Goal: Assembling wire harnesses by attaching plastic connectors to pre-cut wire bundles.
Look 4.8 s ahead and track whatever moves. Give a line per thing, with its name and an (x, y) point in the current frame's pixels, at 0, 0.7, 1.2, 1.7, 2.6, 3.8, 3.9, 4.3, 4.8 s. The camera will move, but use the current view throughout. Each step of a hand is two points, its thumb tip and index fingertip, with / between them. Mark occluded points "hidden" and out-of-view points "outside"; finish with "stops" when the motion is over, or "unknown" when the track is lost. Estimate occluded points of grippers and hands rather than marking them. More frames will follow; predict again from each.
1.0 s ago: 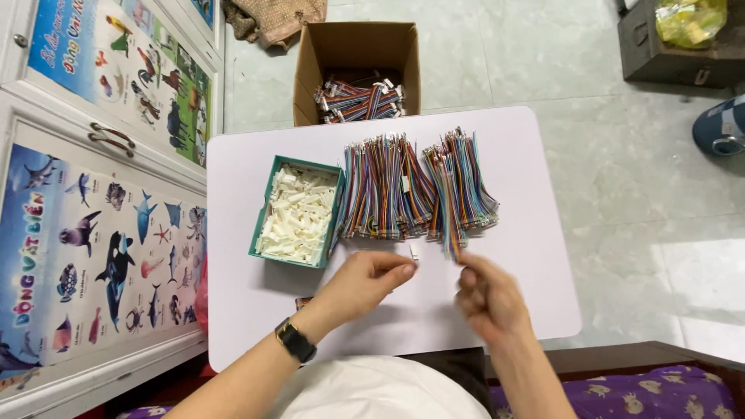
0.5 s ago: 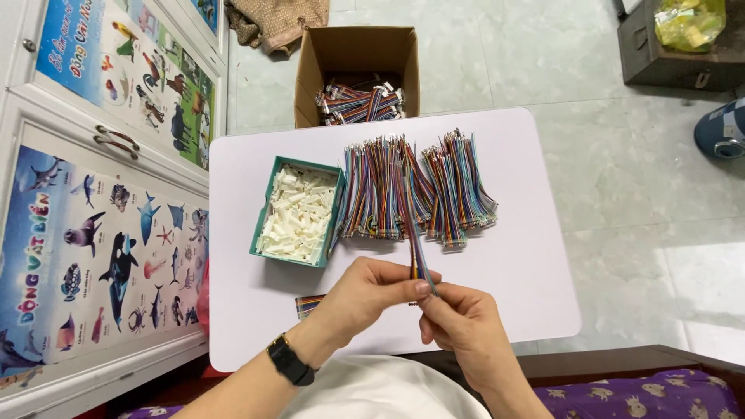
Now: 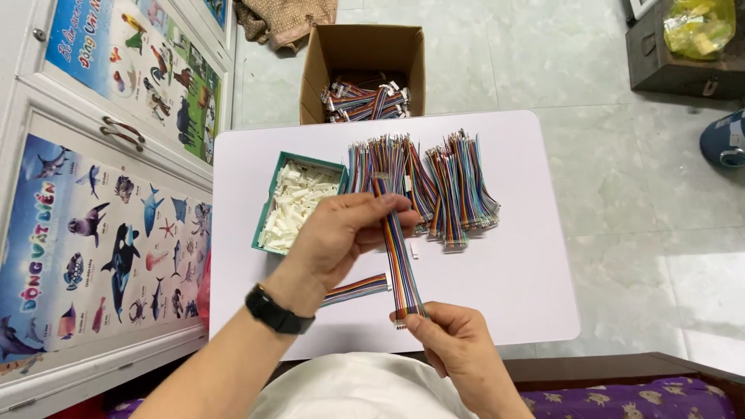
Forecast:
multicolored ribbon wire bundle: (396, 254) (395, 315) (391, 314) (389, 327) (370, 333) (346, 329) stops
left hand: (389, 201)/(403, 207) (427, 283)/(426, 293) (424, 285)/(430, 289) (423, 293)/(427, 300) (410, 323)/(416, 327) (402, 319)/(406, 330) stops
right hand: (408, 317)/(395, 322) (452, 244)/(430, 260) (440, 251)/(426, 258) (434, 258)/(419, 258) (425, 321)/(407, 292) (433, 312)/(417, 304) (434, 309)/(418, 302) (432, 314)/(417, 307) (429, 304)/(418, 298)

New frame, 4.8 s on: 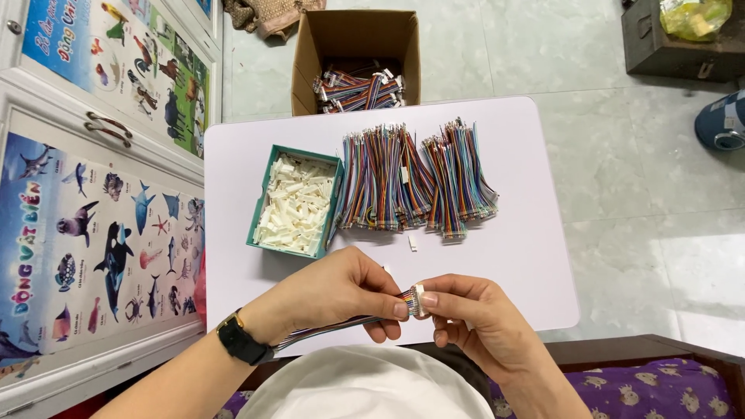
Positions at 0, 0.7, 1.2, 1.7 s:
left hand: (404, 314)/(404, 321) (399, 305)/(403, 320) (401, 291)/(404, 308) (402, 289)/(404, 308)

